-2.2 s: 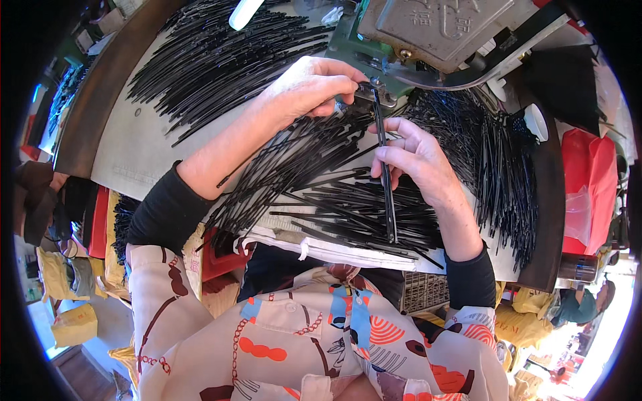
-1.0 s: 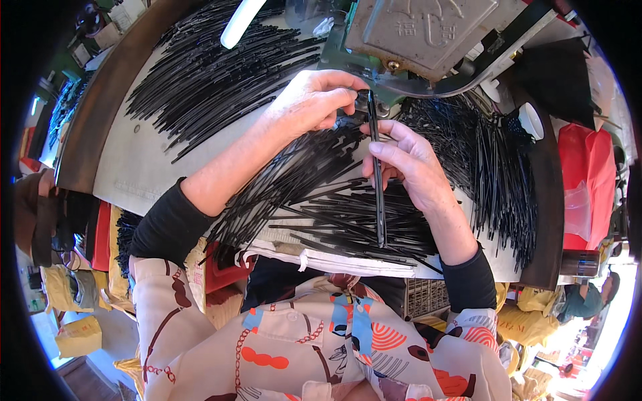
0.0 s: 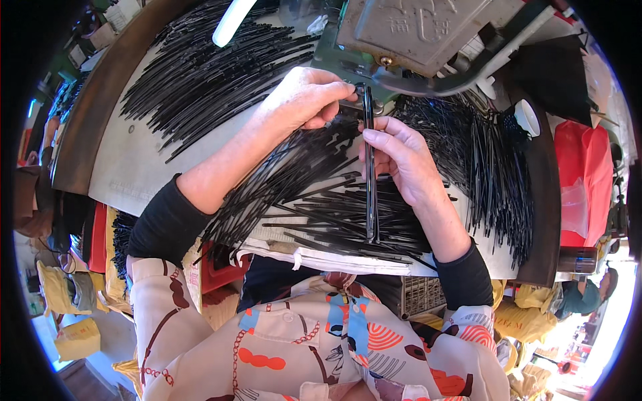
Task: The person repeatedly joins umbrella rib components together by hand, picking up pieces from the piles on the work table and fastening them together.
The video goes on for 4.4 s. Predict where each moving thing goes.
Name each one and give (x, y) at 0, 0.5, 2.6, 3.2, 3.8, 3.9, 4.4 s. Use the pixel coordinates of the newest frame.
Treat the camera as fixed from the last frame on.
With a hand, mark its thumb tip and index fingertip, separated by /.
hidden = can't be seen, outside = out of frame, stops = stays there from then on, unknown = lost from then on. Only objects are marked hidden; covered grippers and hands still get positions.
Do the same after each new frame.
black folding umbrella rib assembly: (370, 163) (369, 170) (366, 164) (364, 164) (364, 165) (366, 165) (429, 161)
left hand: (354, 88)/(351, 101) (361, 98)/(360, 106) (361, 90)/(361, 103) (363, 90)/(355, 113) (359, 91)/(356, 113) (362, 92)/(356, 113) (368, 113)/(359, 121)
right hand: (370, 131)/(361, 132) (369, 127)/(363, 126) (367, 117)/(361, 118) (365, 118)/(359, 118) (366, 114)/(359, 117) (368, 112)/(359, 117) (427, 139)/(408, 139)

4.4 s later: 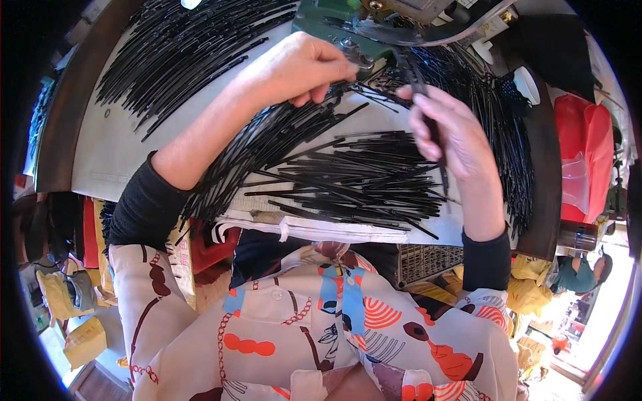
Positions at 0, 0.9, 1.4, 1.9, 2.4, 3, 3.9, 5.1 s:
short black umbrella strut: hidden (357, 114) (357, 114) (360, 93) (339, 79) (324, 67) (330, 56) (382, 82)
thin hooked wire link: hidden hidden hidden hidden hidden (369, 88) (375, 84) (396, 95)
left hand: (360, 67)/(350, 78) (345, 117)/(339, 112) (345, 117)/(339, 113) (352, 99)/(349, 90) (339, 88)/(334, 84) (342, 65)/(336, 67) (345, 46)/(343, 57) (264, 59)/(260, 56)
right hand: (427, 96)/(405, 97) (468, 394)/(451, 379) (439, 172)/(439, 165) (448, 105)/(450, 103) (431, 88)/(433, 82) (361, 83)/(359, 83) (364, 57)/(361, 61) (423, 56)/(410, 53)

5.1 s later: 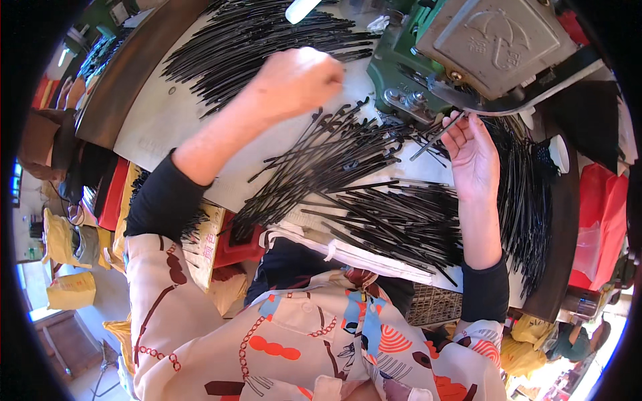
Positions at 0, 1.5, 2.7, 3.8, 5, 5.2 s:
short black umbrella strut: (437, 136) (416, 166) (418, 167) (416, 142) hidden hidden
thin hooked wire link: (446, 150) (420, 124) (419, 121) hidden hidden hidden
long black channel rib: hidden (349, 128) (349, 123) (377, 126) (412, 90) (413, 92)
left hand: (341, 89)/(336, 85) (416, 105)/(415, 90) (422, 103)/(404, 113) (404, 137)/(386, 142) (403, 88)/(397, 98) (398, 88)/(392, 99)
right hand: (476, 119)/(466, 114) (417, 137)/(405, 124) (418, 138)/(403, 127) (427, 140)/(415, 130) (465, 117)/(454, 110) (461, 116)/(450, 111)

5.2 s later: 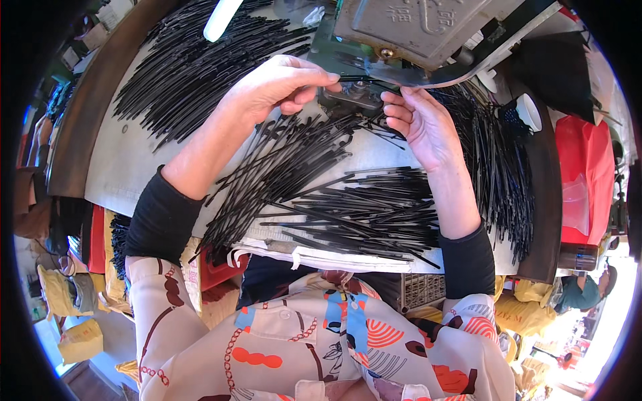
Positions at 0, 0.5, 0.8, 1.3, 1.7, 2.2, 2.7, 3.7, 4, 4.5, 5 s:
long black channel rib: (353, 78) (367, 81) (376, 122) (389, 141) (376, 161) (371, 158) (366, 157) (370, 165) (366, 162) (361, 158) (362, 154)
thin black rib with end connector: hidden hidden hidden hidden (288, 152) (287, 146) (290, 148) (312, 159) (312, 155) stops
left hand: (335, 78)/(333, 90) (342, 80)/(341, 92) (363, 114)/(355, 124) (347, 115)/(337, 109) (345, 93)/(345, 92) (350, 80)/(359, 78) (354, 78)/(361, 75) (363, 82)/(358, 92) (361, 85)/(360, 97) (362, 83)/(360, 98) (362, 83)/(355, 100)
right hand: (411, 92)/(398, 90) (423, 89)/(412, 81) (381, 128)/(380, 110) (386, 138)/(381, 123) (372, 145)/(360, 126) (366, 136)/(355, 118) (364, 133)/(354, 117) (368, 115)/(362, 113) (367, 111)/(361, 110) (363, 107)/(356, 107) (362, 102)/(354, 107)

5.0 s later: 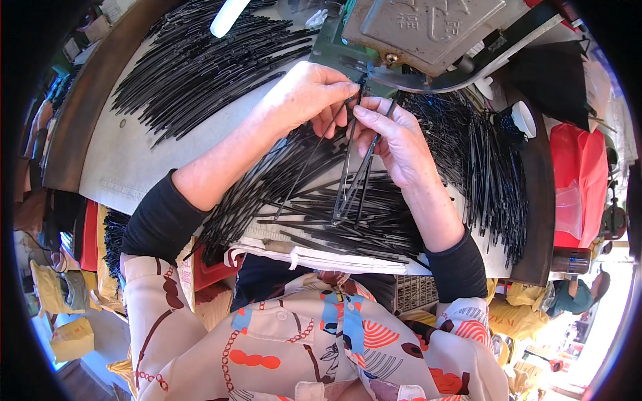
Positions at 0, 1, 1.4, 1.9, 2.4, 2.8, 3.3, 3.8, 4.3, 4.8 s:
long black channel rib: (360, 158) (490, 144) hidden hidden hidden hidden hidden hidden hidden hidden
short black umbrella strut: hidden hidden hidden hidden hidden hidden hidden (318, 137) (325, 127) (340, 111)
thin hooked wire link: hidden hidden hidden hidden hidden hidden hidden (418, 127) (399, 131) (368, 133)
left hand: (363, 88)/(354, 104) (348, 149)/(336, 146) (327, 150)/(319, 139) (312, 134)/(305, 123) (312, 127)/(302, 116) (301, 142)/(295, 135) (311, 149)/(306, 143) (333, 130)/(330, 116) (330, 118)/(336, 111) (338, 119)/(331, 131)
right hand: (362, 107)/(354, 111) (486, 148)/(476, 140) (465, 152)/(468, 132) (437, 147)/(438, 142) (438, 146)/(437, 140) (438, 144)/(437, 137) (443, 133)/(444, 129) (414, 128)/(419, 118) (398, 124)/(398, 115) (367, 123)/(362, 121)

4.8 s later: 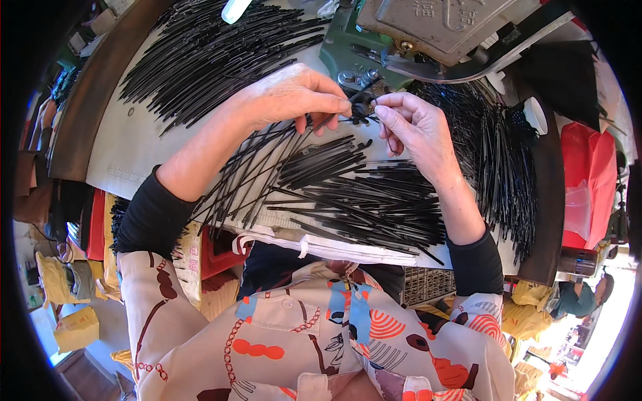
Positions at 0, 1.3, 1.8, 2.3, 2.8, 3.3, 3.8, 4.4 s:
short black umbrella strut: (353, 97) (352, 80) (386, 106) (382, 112) (380, 114) (379, 115) (415, 104) (383, 177)
thin hooked wire link: (381, 120) (395, 114) (404, 125) (395, 123) (396, 125) (395, 126) (386, 116) (373, 103)
long black channel rib: hidden hidden hidden hidden hidden hidden (239, 84) (292, 115)
left hand: (352, 105)/(344, 117) (350, 81)/(345, 95) (378, 105)/(376, 122) (248, 83)/(253, 74) (236, 93)/(235, 91) (257, 121)/(265, 109) (265, 70)/(259, 68) (330, 98)/(323, 92)
right hand: (381, 110)/(375, 108) (386, 91)/(379, 90) (431, 90)/(422, 85) (426, 88)/(416, 86) (426, 88)/(417, 87) (425, 89)/(415, 88) (439, 86)/(428, 83) (375, 116)/(363, 115)

